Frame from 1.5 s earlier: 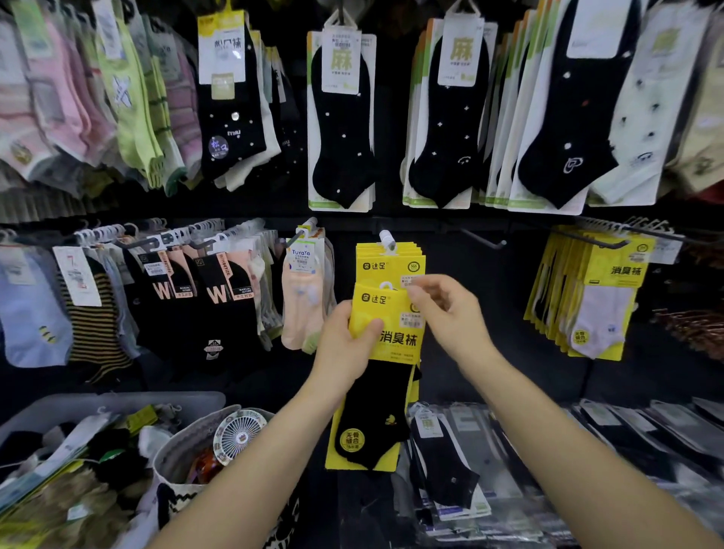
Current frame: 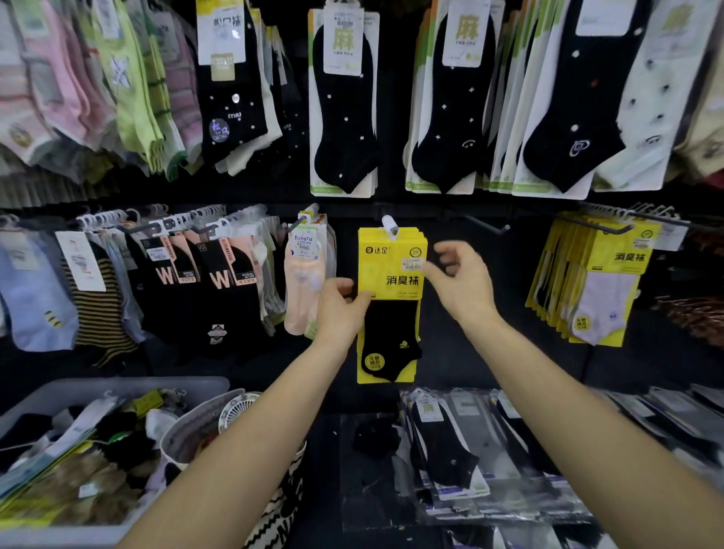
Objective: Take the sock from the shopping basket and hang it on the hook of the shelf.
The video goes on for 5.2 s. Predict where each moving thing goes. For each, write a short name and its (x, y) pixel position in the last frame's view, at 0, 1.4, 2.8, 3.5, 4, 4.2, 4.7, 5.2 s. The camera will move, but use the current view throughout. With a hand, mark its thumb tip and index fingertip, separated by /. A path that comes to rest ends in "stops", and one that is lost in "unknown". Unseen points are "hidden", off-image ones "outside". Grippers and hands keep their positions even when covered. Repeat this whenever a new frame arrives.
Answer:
black socks on yellow card: (390, 308) (380, 276) (380, 276) (380, 276) hidden hidden hidden hidden
cream socks on yellow card: hidden outside (411, 526) (414, 328) (395, 314) (405, 256) stops
beige socks with green motif on yellow card: hidden hidden (362, 515) (332, 368) (339, 363) (353, 368) (390, 357) (380, 366)
left hand: (366, 290)/(350, 282) outside (381, 437)/(379, 421) (312, 292)/(311, 282) (324, 288)/(322, 276) (338, 293)/(338, 280) (333, 294)/(339, 281) (354, 306)/(341, 285)
right hand: (420, 262)/(431, 246) outside (421, 434)/(423, 437) (420, 256)/(420, 263) (407, 265)/(429, 268) (353, 300)/(379, 295) (416, 284)/(415, 283) (399, 278)/(403, 273)

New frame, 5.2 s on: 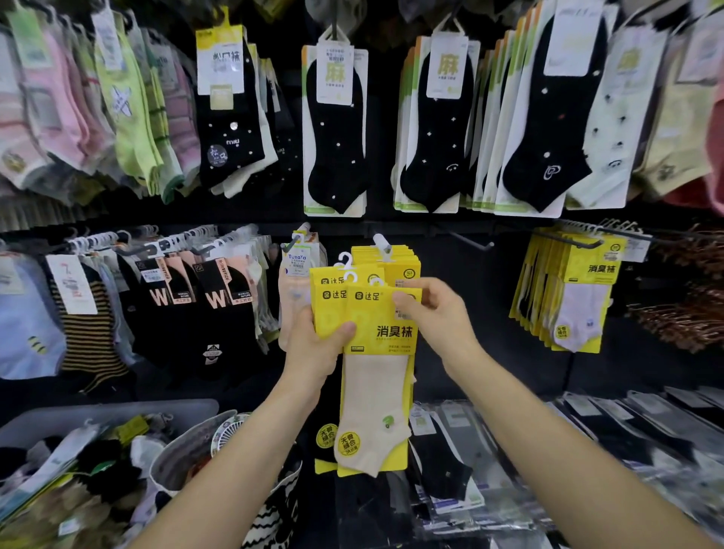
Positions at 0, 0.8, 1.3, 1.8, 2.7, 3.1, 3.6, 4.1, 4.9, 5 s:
beige socks with green motif on yellow card: (378, 379) (388, 343) (384, 332) (401, 270) hidden hidden hidden hidden hidden hidden
black socks on yellow card: (329, 383) (308, 376) (313, 376) (376, 377) (393, 344) (382, 332) (382, 270) hidden hidden hidden
grey socks on yellow card: hidden hidden hidden hidden (328, 371) (307, 369) (367, 379) (397, 346) (412, 364) (412, 364)
black socks on yellow card: hidden hidden hidden hidden hidden hidden hidden (333, 365) (362, 377) (372, 381)
left hand: (351, 322)/(338, 302) (298, 322)/(292, 307) (305, 318)/(299, 301) (354, 320)/(347, 303) (307, 324)/(310, 317) (289, 319)/(292, 315) (362, 325)/(359, 319) (310, 318)/(321, 310) (349, 328)/(362, 328) (360, 329)/(372, 331)
right hand: (394, 294)/(398, 289) (393, 240)/(387, 244) (396, 257)/(400, 256) (386, 299)/(403, 293) (399, 244)/(401, 244) (398, 246)/(395, 246) (387, 279)/(395, 278) (402, 241)/(398, 246) (377, 278)/(378, 285) (385, 279)/(386, 288)

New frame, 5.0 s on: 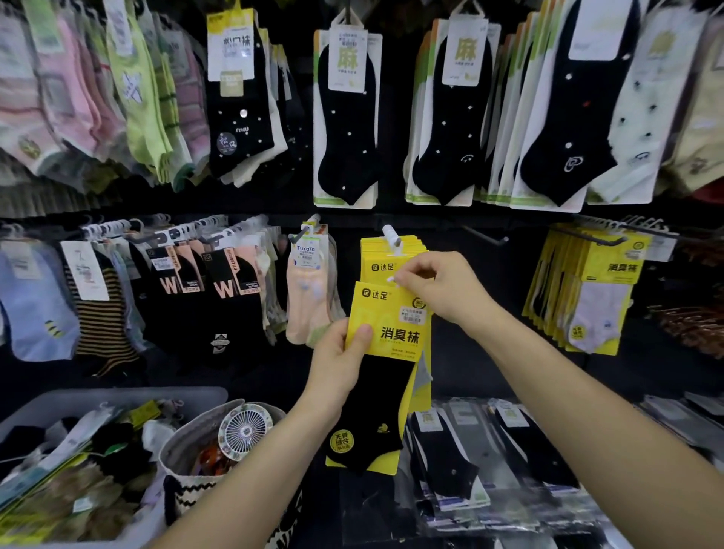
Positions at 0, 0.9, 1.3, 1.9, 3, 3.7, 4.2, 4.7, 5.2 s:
black socks on yellow card: (378, 376) (389, 331) (393, 320) (389, 401) stops
left hand: (366, 323)/(379, 326) (372, 299)/(358, 280) (376, 290)/(364, 261) (364, 428)/(340, 408) outside outside outside outside outside
right hand: (394, 273)/(394, 282) (414, 251)/(424, 240) (409, 277)/(414, 263) (433, 453)/(439, 427) outside outside outside outside outside

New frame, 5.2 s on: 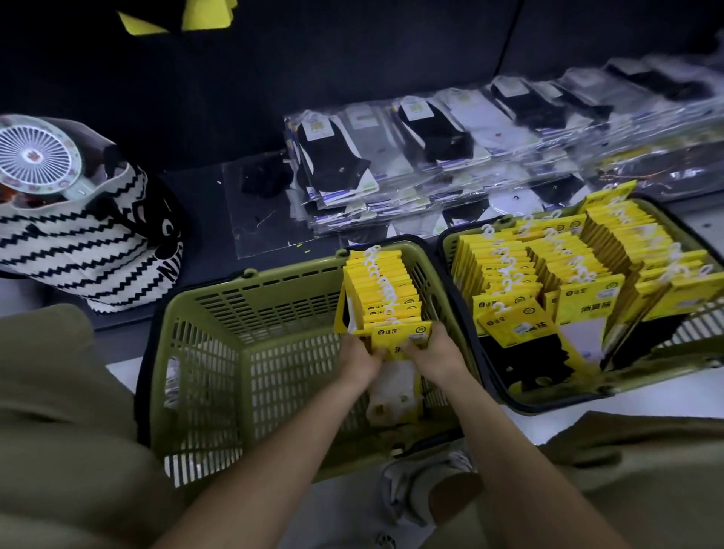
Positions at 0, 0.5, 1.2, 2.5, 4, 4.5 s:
beige socks with green motif on yellow card: (396, 374) (393, 379) (343, 401) hidden hidden hidden
left hand: (383, 349)/(366, 340) (384, 353)/(365, 322) (337, 390)/(319, 350) (134, 80)/(115, 48) outside outside
right hand: (401, 341)/(425, 324) (398, 352)/(413, 315) (352, 396)/(360, 341) (188, 34)/(203, 16) outside outside

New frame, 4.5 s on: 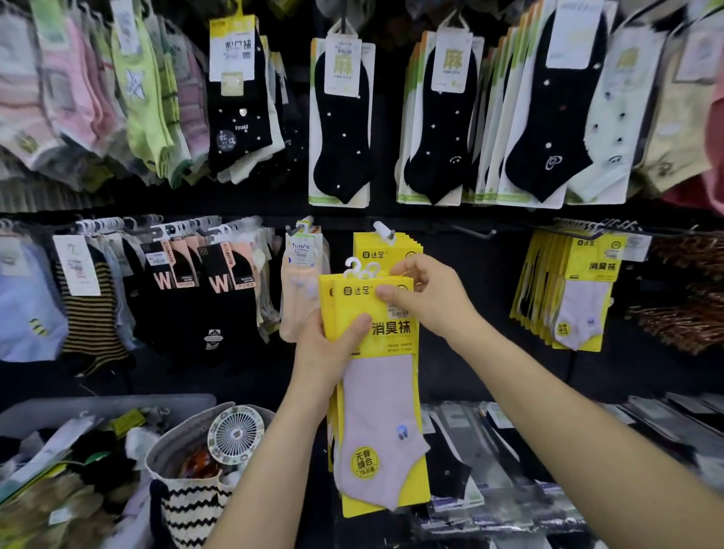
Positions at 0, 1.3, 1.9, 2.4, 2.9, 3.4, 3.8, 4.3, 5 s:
lilac socks on yellow card: (379, 394) (377, 380) (401, 342) (388, 330) (388, 263) (388, 263) (388, 263) (388, 263) hidden
white butterfly socks on yellow card: hidden hidden (340, 378) (317, 380) (326, 387) (366, 397) (387, 394) (384, 392) (390, 334)
left hand: (366, 312)/(360, 296) (352, 312)/(340, 304) (322, 308)/(315, 302) (298, 308)/(289, 306) (312, 303)/(301, 304) (355, 319)/(341, 301) (377, 323)/(365, 305) (364, 313)/(359, 294) (286, 303)/(292, 309)
right hand: (375, 288)/(392, 273) (382, 280)/(382, 282) (406, 236)/(401, 240) (396, 232)/(393, 233) (360, 279)/(376, 269) (375, 287)/(389, 272) (397, 272)/(397, 280) (396, 295)/(410, 294) (417, 248)/(424, 253)

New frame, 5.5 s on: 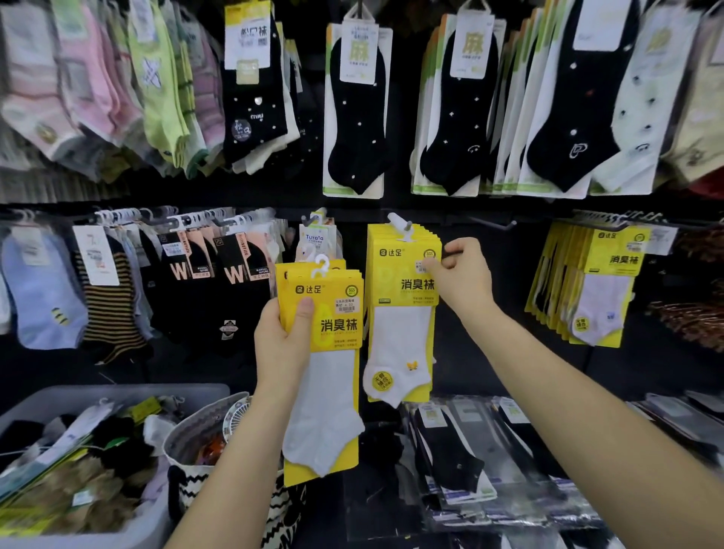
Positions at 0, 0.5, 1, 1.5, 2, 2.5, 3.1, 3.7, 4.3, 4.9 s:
white butterfly socks on yellow card: (402, 320) (411, 255) (411, 255) (411, 255) hidden hidden hidden hidden hidden hidden
pale blue socks on yellow card: (324, 377) (387, 381) (398, 378) (405, 360) (401, 319) (409, 250) (409, 250) (409, 250) hidden hidden
black socks on yellow card: hidden hidden (351, 416) (354, 385) (329, 373) (359, 374) (393, 373) (397, 370) (399, 325) (412, 323)
white butterfly socks on yellow card: hidden hidden hidden hidden hidden hidden (351, 391) (354, 394) (329, 358) (352, 357)
left hand: (304, 295)/(307, 303) (365, 295)/(372, 278) (371, 305)/(369, 294) (352, 305)/(354, 298) (309, 304)/(310, 300) (344, 303)/(343, 294) (367, 311)/(364, 297) (367, 311)/(368, 301) (298, 301)/(300, 299) (334, 296)/(333, 288)
right hand: (427, 254)/(445, 250) (392, 285)/(414, 291) (405, 276)/(409, 280) (425, 248)/(420, 258) (416, 221)/(411, 229) (378, 284)/(402, 282) (406, 279)/(412, 279) (410, 271)/(408, 272) (422, 230)/(417, 235) (415, 236)/(421, 231)

